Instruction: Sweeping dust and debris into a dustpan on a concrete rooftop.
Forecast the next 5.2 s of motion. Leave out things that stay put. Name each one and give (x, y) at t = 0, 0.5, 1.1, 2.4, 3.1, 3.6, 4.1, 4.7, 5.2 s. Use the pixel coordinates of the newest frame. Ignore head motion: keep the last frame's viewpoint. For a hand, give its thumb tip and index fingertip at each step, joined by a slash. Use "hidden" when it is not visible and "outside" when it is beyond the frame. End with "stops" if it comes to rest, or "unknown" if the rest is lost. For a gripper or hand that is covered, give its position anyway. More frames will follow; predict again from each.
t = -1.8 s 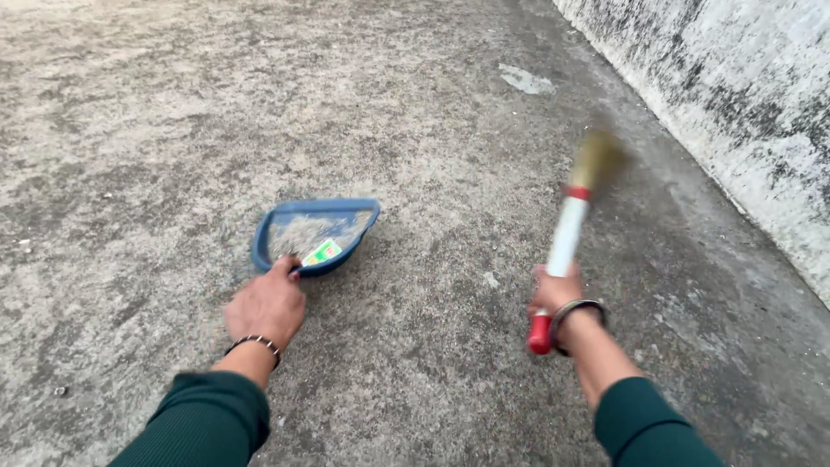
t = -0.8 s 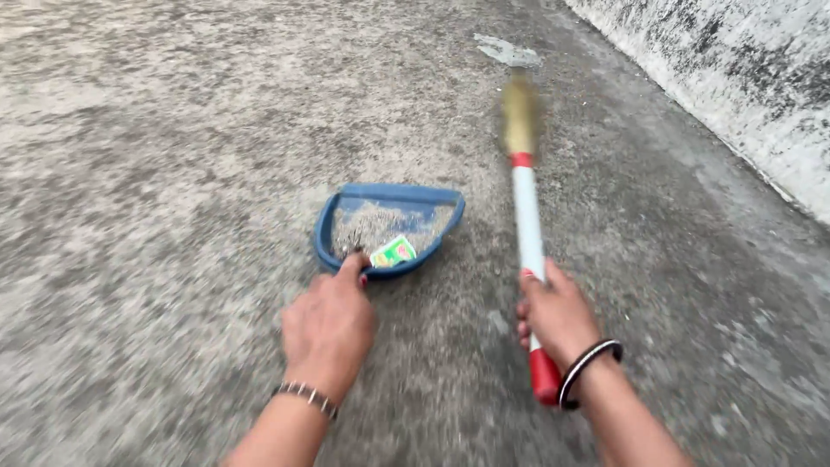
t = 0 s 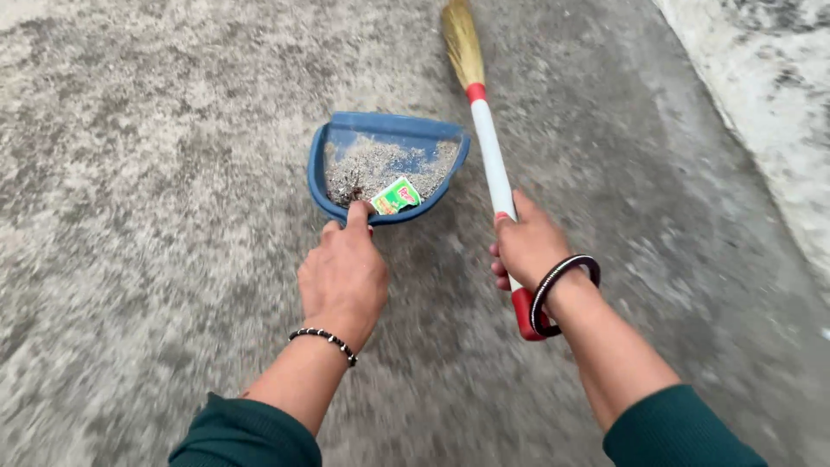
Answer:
blue plastic dustpan: (385, 166) (377, 224) (361, 206) (374, 177) (289, 229) (328, 222) (346, 241) (361, 235) (390, 249)
grass broom with red and white handle: (490, 149) (570, 196) (516, 181) (486, 199) (432, 226) (605, 200) (452, 223) (444, 234) (620, 278)
left hand: (359, 238)/(363, 211) (371, 307)/(366, 276) (368, 273)/(364, 256) (379, 246)/(375, 228) (304, 289)/(298, 277) (332, 283)/(329, 270) (349, 301)/(346, 289) (365, 294)/(361, 280) (390, 321)/(385, 301)
right hand: (499, 218)/(496, 207) (575, 255)/(573, 239) (535, 263)/(557, 232) (520, 273)/(534, 234) (477, 294)/(488, 266) (594, 236)/(594, 250) (508, 313)/(515, 281) (480, 299)/(484, 274) (618, 342)/(616, 330)

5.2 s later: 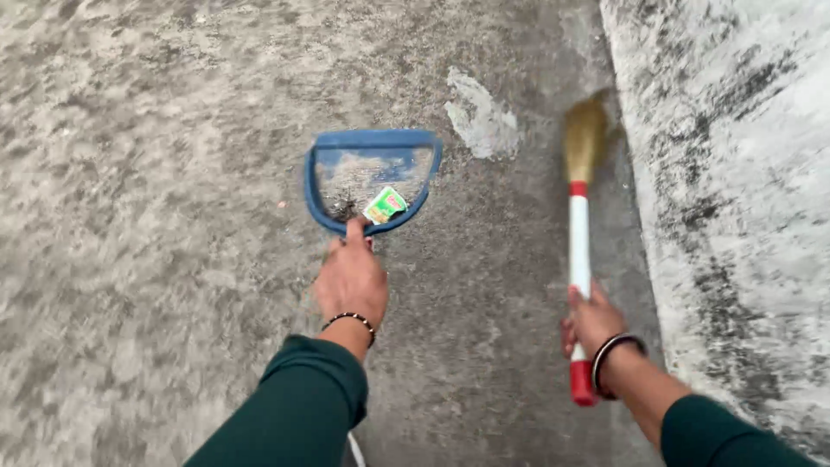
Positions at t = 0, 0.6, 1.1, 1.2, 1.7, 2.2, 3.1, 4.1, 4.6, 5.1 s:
blue plastic dustpan: (371, 179) (353, 200) (362, 198) (359, 200) (337, 206) (337, 204) (346, 201) (338, 195) (366, 193) (332, 130)
grass broom with red and white handle: (578, 239) (582, 300) (473, 328) (481, 316) (540, 296) (573, 266) (568, 243) (446, 217) (545, 224) (506, 158)
left hand: (362, 244)/(361, 226) (353, 272)/(339, 241) (359, 267)/(346, 241) (355, 274)/(345, 243) (336, 281)/(326, 252) (334, 273)/(322, 248) (336, 271)/(332, 251) (334, 268)/(326, 244) (352, 266)/(347, 243) (322, 200)/(319, 179)
right hand: (562, 293)/(566, 283) (567, 381)/(577, 356) (501, 428)/(511, 391) (521, 430)/(531, 390) (530, 361)/(534, 346) (570, 335)/(575, 315) (558, 297)/(555, 297) (475, 297)/(481, 273) (537, 293)/(539, 297) (516, 229)/(522, 228)

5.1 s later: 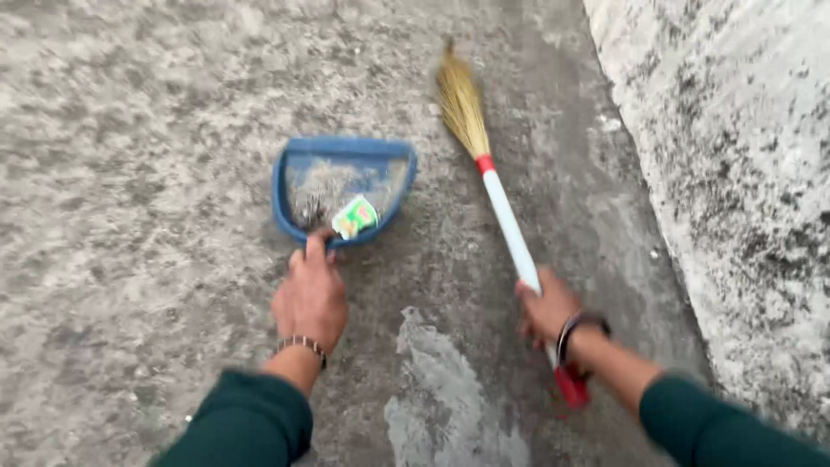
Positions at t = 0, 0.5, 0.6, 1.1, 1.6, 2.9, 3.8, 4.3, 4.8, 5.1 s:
blue plastic dustpan: (342, 189) (388, 147) (377, 151) (387, 204) (369, 191) (379, 201) (387, 201) (375, 202) (375, 176) (347, 189)
grass broom with red and white handle: (506, 218) (495, 184) (499, 203) (515, 300) (593, 289) (556, 263) (466, 294) (573, 260) (595, 281) (361, 334)
left hand: (330, 255)/(327, 235) (349, 202)/(345, 187) (342, 208)/(343, 186) (353, 267)/(353, 245) (339, 258)/(336, 235) (341, 258)/(342, 234) (346, 241)/(353, 222) (342, 244)/(344, 229) (342, 229)/(340, 205) (323, 239)/(316, 217)
right hand: (521, 286)/(526, 286) (514, 244)/(525, 230) (508, 264)/(523, 237) (514, 364)/(518, 328) (582, 329)/(584, 305) (553, 302)/(558, 266) (483, 377)/(497, 322) (554, 301)/(570, 277) (566, 307)/(563, 288) (372, 411)/(396, 357)

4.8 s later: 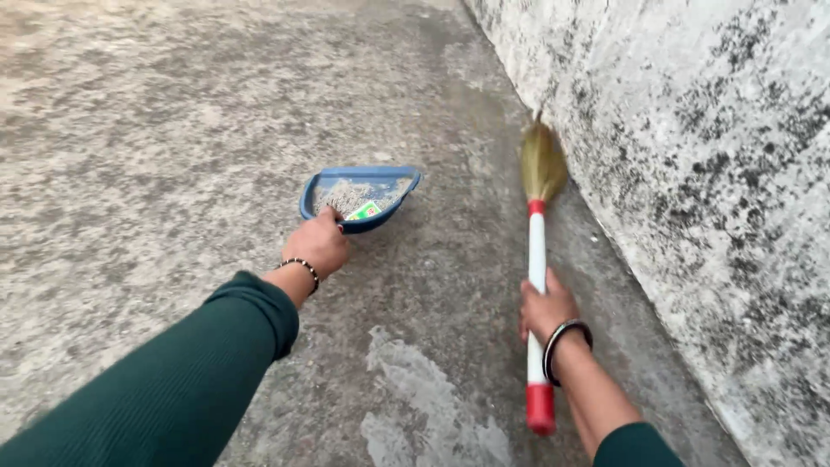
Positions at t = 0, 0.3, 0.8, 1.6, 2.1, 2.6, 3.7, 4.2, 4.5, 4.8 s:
blue plastic dustpan: (358, 196) (337, 203) (313, 205) (326, 207) (331, 201) (299, 219) (299, 246) (314, 230) (320, 231) (331, 193)
grass broom with red and white handle: (537, 256) (352, 310) (507, 258) (479, 247) (311, 307) (509, 231) (448, 246) (470, 214) (466, 240) (488, 187)
left hand: (336, 234)/(335, 221) (321, 237)/(316, 226) (292, 245)/(294, 235) (302, 247)/(304, 238) (304, 239)/(307, 230) (271, 258)/(277, 250) (266, 281)/(275, 268) (284, 263)/(290, 248) (288, 251)/(297, 244) (297, 218)/(300, 211)
right hand: (516, 278)/(517, 269) (364, 374)/(382, 329) (499, 289)/(505, 277) (476, 281)/(486, 271) (342, 367)/(345, 316) (506, 259)/(513, 241) (460, 290)/(466, 249) (470, 256)/(488, 221) (468, 262)/(478, 235) (506, 211)/(504, 196)

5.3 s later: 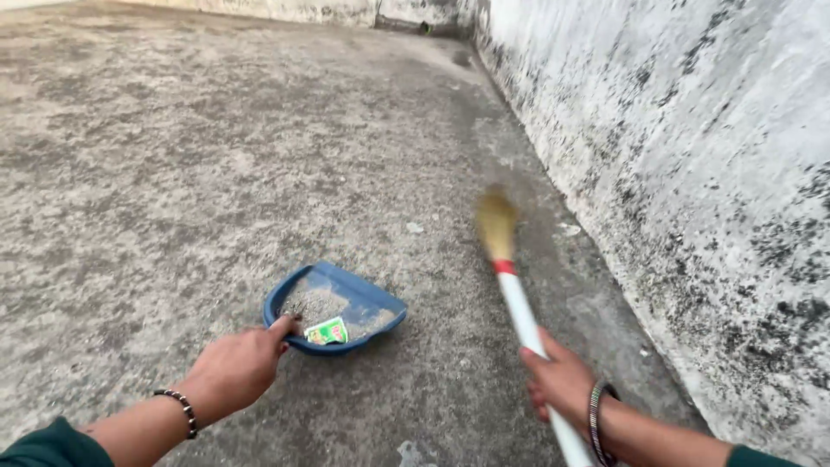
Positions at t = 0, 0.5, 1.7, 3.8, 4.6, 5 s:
blue plastic dustpan: (332, 309) (300, 311) (271, 332) (348, 335) (308, 376) (326, 332)
grass broom with red and white handle: (523, 318) (564, 299) (411, 322) (689, 248) (585, 304) (540, 333)
left hand: (285, 345)/(291, 326) (254, 352)/(259, 342) (216, 386)/(230, 364) (329, 366)/(325, 380) (256, 439)/(269, 416) (285, 390)/(295, 369)
right hand: (523, 355)/(528, 327) (556, 320)/(558, 307) (463, 379)/(457, 334) (753, 306)/(742, 275) (591, 344)/(592, 316) (559, 374)/(566, 341)

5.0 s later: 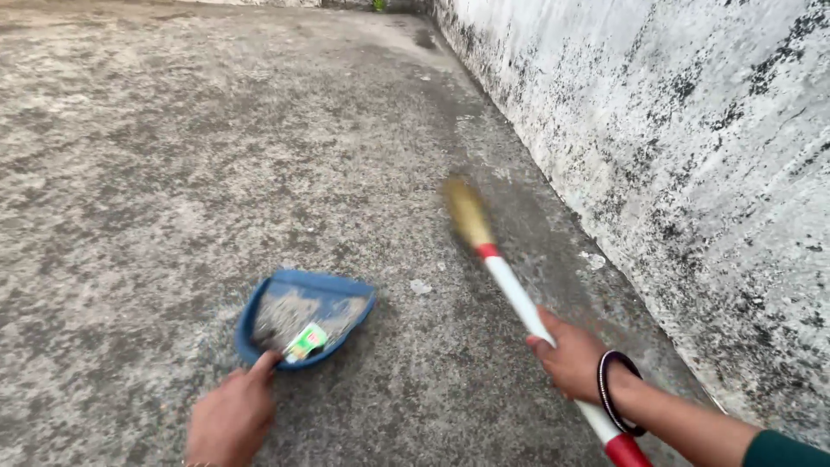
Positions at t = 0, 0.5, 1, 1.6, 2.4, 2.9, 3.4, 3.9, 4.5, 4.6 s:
blue plastic dustpan: (303, 318) (357, 308) (363, 296) (363, 292) (360, 264) (382, 228) (360, 233) (290, 245) (282, 237) (290, 228)
grass broom with red and white handle: (519, 301) (593, 299) (580, 281) (471, 339) (505, 273) (525, 262) (549, 267) (313, 391) (447, 242) (453, 240)
left hand: (264, 379)/(274, 357) (336, 352)/(347, 337) (330, 348)/(343, 326) (336, 326)/(349, 313) (334, 303)/(344, 289) (361, 265)/(365, 257) (345, 277)/(345, 262) (273, 294)/(279, 276) (259, 292)/(267, 275) (270, 283)/(277, 272)
right hand: (539, 339)/(545, 306) (609, 341)/(615, 307) (587, 324)/(587, 295) (528, 401)/(510, 348) (540, 326)/(538, 282) (530, 291)/(530, 280) (537, 286)/(542, 288) (428, 411)/(420, 403) (447, 282)/(466, 255) (455, 283)/(470, 265)

